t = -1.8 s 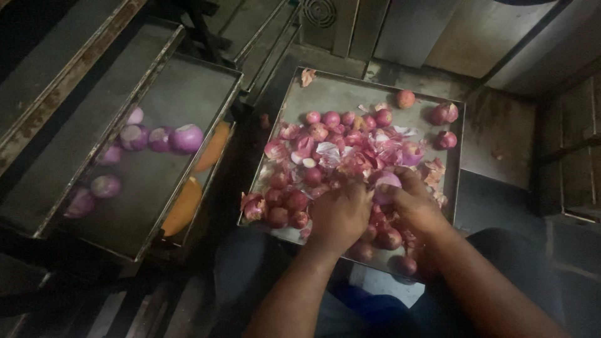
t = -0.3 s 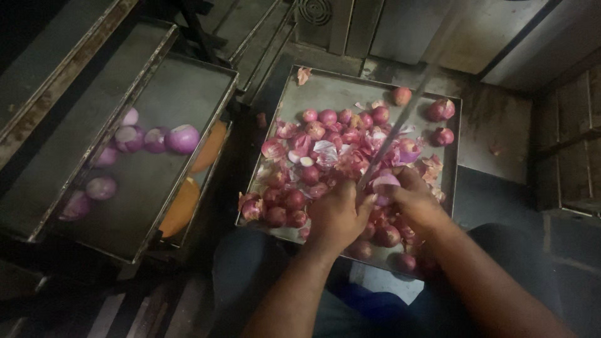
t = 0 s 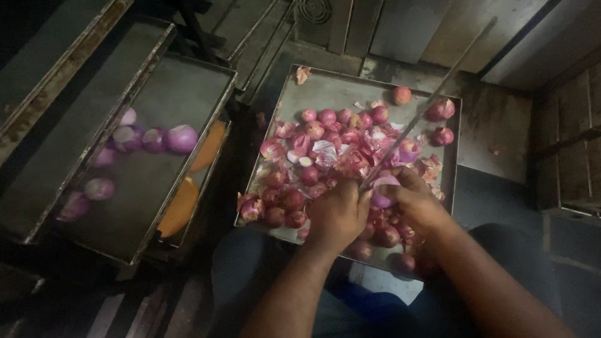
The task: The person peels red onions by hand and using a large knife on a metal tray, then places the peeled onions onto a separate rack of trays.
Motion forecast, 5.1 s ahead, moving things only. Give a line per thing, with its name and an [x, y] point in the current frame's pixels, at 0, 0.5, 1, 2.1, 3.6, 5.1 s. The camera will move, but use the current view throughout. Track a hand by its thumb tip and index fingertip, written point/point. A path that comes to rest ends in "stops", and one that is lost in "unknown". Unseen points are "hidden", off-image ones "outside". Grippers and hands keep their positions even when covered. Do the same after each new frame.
long knife with wooden handle: [413, 122] [341, 124] [352, 151] [401, 144] [349, 162] [362, 138]
peeled purple onion: [384, 191] [386, 199] [386, 194] [398, 183] [394, 182] [380, 174]
left hand: [371, 192]/[358, 193] [352, 181]/[339, 175] [375, 183]/[356, 177] [380, 197]/[377, 181] [369, 190]/[357, 180] [377, 189]/[352, 186]
right hand: [382, 188]/[382, 177] [398, 201]/[387, 174] [392, 179]/[384, 174] [385, 198]/[401, 165] [410, 165]/[381, 173] [399, 165]/[385, 156]

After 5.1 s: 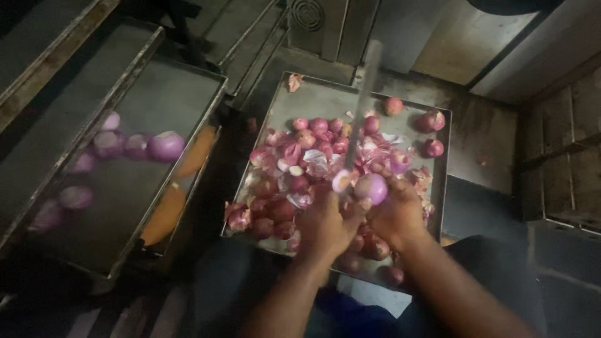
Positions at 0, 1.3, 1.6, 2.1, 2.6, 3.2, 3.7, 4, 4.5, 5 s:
long knife with wooden handle: [354, 150] [326, 179] [323, 164] [303, 169] [311, 168] [326, 179] [321, 185] [326, 184] [330, 172] [339, 152]
peeled purple onion: [371, 189] [101, 162] stops
large red onion: [431, 121] [431, 121] [431, 121] [431, 121] [431, 121] [438, 123] [408, 144] [409, 149] [360, 202] [373, 202]
small red onion: [433, 148] [433, 148] [433, 148] [433, 148] [422, 153] [434, 190] stops
left hand: [367, 203]/[342, 198] [329, 193]/[325, 186] [324, 177]/[325, 180] [313, 190]/[312, 181] [314, 185]/[318, 183] [328, 195]/[330, 195] [332, 193]/[329, 199] [344, 196]/[334, 195] [368, 205]/[344, 185] [356, 194]/[346, 186]
right hand: [390, 179]/[377, 169] [407, 233]/[405, 212] [374, 223]/[376, 205] [341, 234]/[335, 215] [415, 152]/[421, 128] [416, 155]/[435, 124] [407, 162]/[415, 141] [402, 168]/[410, 149] [370, 210]/[372, 190] [377, 200]/[368, 176]

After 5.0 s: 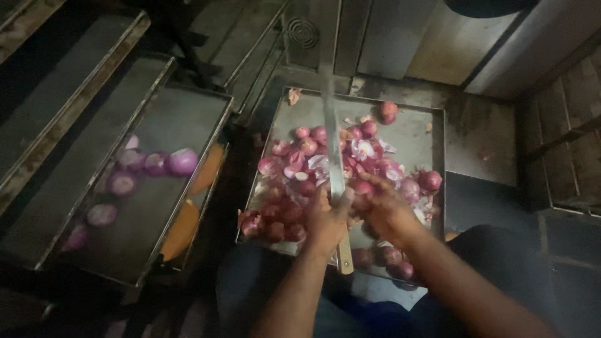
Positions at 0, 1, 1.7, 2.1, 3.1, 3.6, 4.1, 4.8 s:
long knife with wooden handle: [334, 155] [379, 184] [401, 205] [343, 159] [388, 209] [399, 209] [389, 195] [354, 189]
large red onion: [362, 191] [406, 181] [404, 180] [373, 172] [420, 170] [419, 164] [389, 179] [380, 173]
left hand: [354, 192]/[344, 186] [379, 209]/[379, 221] [401, 230]/[392, 234] [330, 221]/[318, 190] [386, 239]/[383, 255] [397, 234]/[395, 245] [389, 210]/[391, 227] [365, 212]/[356, 206]
right hand: [374, 195]/[364, 175] [410, 168]/[391, 167] [402, 174]/[381, 172] [380, 180]/[368, 169] [424, 163]/[407, 166] [424, 162]/[409, 163] [394, 171]/[375, 177] [375, 184]/[383, 162]

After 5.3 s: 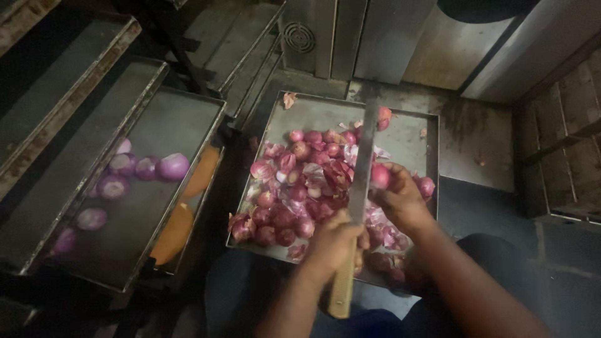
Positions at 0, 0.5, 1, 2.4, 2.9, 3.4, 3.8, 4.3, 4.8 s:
long knife with wooden handle: [358, 199] [358, 178] [324, 162] [322, 164] [370, 168] [364, 173] [326, 163] [323, 158] [321, 154]
large red onion: [378, 176] [374, 176] [375, 177] [363, 199] [370, 196] [367, 194] [365, 193] [363, 192] [372, 213]
left hand: [358, 225]/[359, 220] [356, 221]/[350, 220] [347, 212]/[338, 204] [339, 195]/[333, 198] [359, 207]/[352, 209] [357, 205]/[346, 203] [339, 199]/[329, 198] [348, 206]/[342, 200] [334, 198]/[319, 189]
right hand: [371, 191]/[376, 165] [368, 186]/[374, 169] [371, 187]/[378, 164] [372, 203]/[360, 185] [372, 189]/[360, 177] [368, 190]/[362, 183] [371, 190]/[368, 178] [361, 196]/[363, 178] [380, 204]/[356, 193]

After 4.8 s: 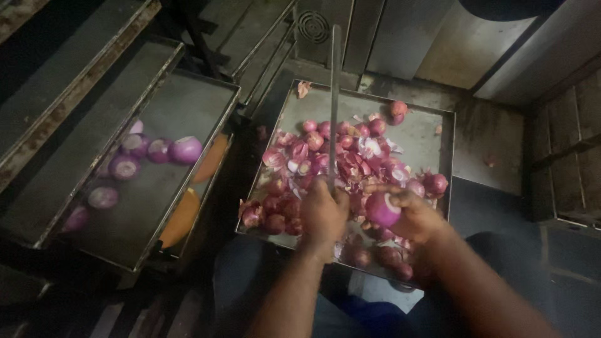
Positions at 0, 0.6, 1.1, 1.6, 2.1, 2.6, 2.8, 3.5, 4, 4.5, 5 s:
long knife with wooden handle: [333, 146] [380, 161] [377, 157] [369, 149] [370, 154] [370, 152] [365, 151] [358, 149] [362, 151] [378, 147] [328, 187]
large red onion: [382, 208] [381, 184] [381, 193] [378, 194] [378, 195] [381, 193] [374, 197] [374, 197] [375, 195] [376, 197] [370, 194]
left hand: [343, 191]/[329, 181] [368, 205]/[360, 200] [366, 202]/[360, 198] [368, 200]/[352, 194] [359, 202]/[351, 198] [365, 203]/[350, 196] [360, 202]/[349, 195] [355, 200]/[347, 191] [359, 203]/[348, 193] [362, 204]/[352, 193] [346, 194]/[340, 184]
right hand: [391, 200]/[366, 187] [377, 194]/[384, 172] [377, 198]/[374, 184] [374, 205]/[373, 183] [376, 208]/[374, 182] [377, 206]/[379, 180] [373, 208]/[374, 183] [372, 207]/[374, 182] [372, 206]/[377, 182] [372, 207]/[375, 183] [369, 204]/[370, 182]

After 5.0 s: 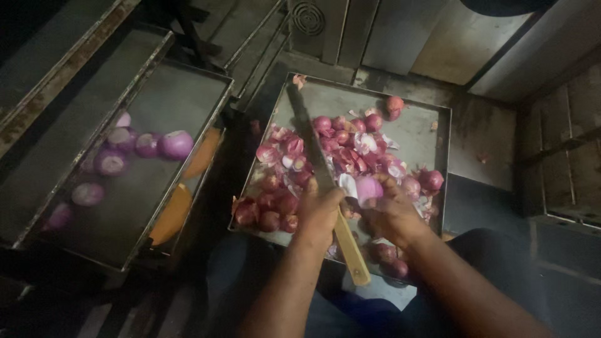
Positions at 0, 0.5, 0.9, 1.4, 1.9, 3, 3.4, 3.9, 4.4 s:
long knife with wooden handle: [325, 183] [324, 162] [308, 159] [346, 155] [366, 161] [288, 170] [292, 167] [295, 150] [293, 147]
large red onion: [368, 191] [374, 194] [383, 188] [393, 165] [380, 178] [123, 221] stops
handful of onion skins: hidden hidden hidden hidden [363, 154] [363, 154] [381, 156] [361, 162] [381, 123]
left hand: [344, 190]/[338, 180] [350, 190]/[337, 176] [336, 184]/[315, 170] [351, 185]/[340, 178] [362, 195]/[359, 194] [296, 179]/[291, 176] [298, 178]/[301, 175] [298, 167]/[299, 163] [299, 168]/[296, 163]
right hand: [367, 201]/[368, 178] [384, 188]/[373, 180] [403, 184]/[386, 177] [414, 165]/[384, 165] [384, 176]/[363, 178] [347, 239]/[335, 214] [383, 179]/[384, 163] [353, 197]/[338, 167] [397, 109]/[398, 107]

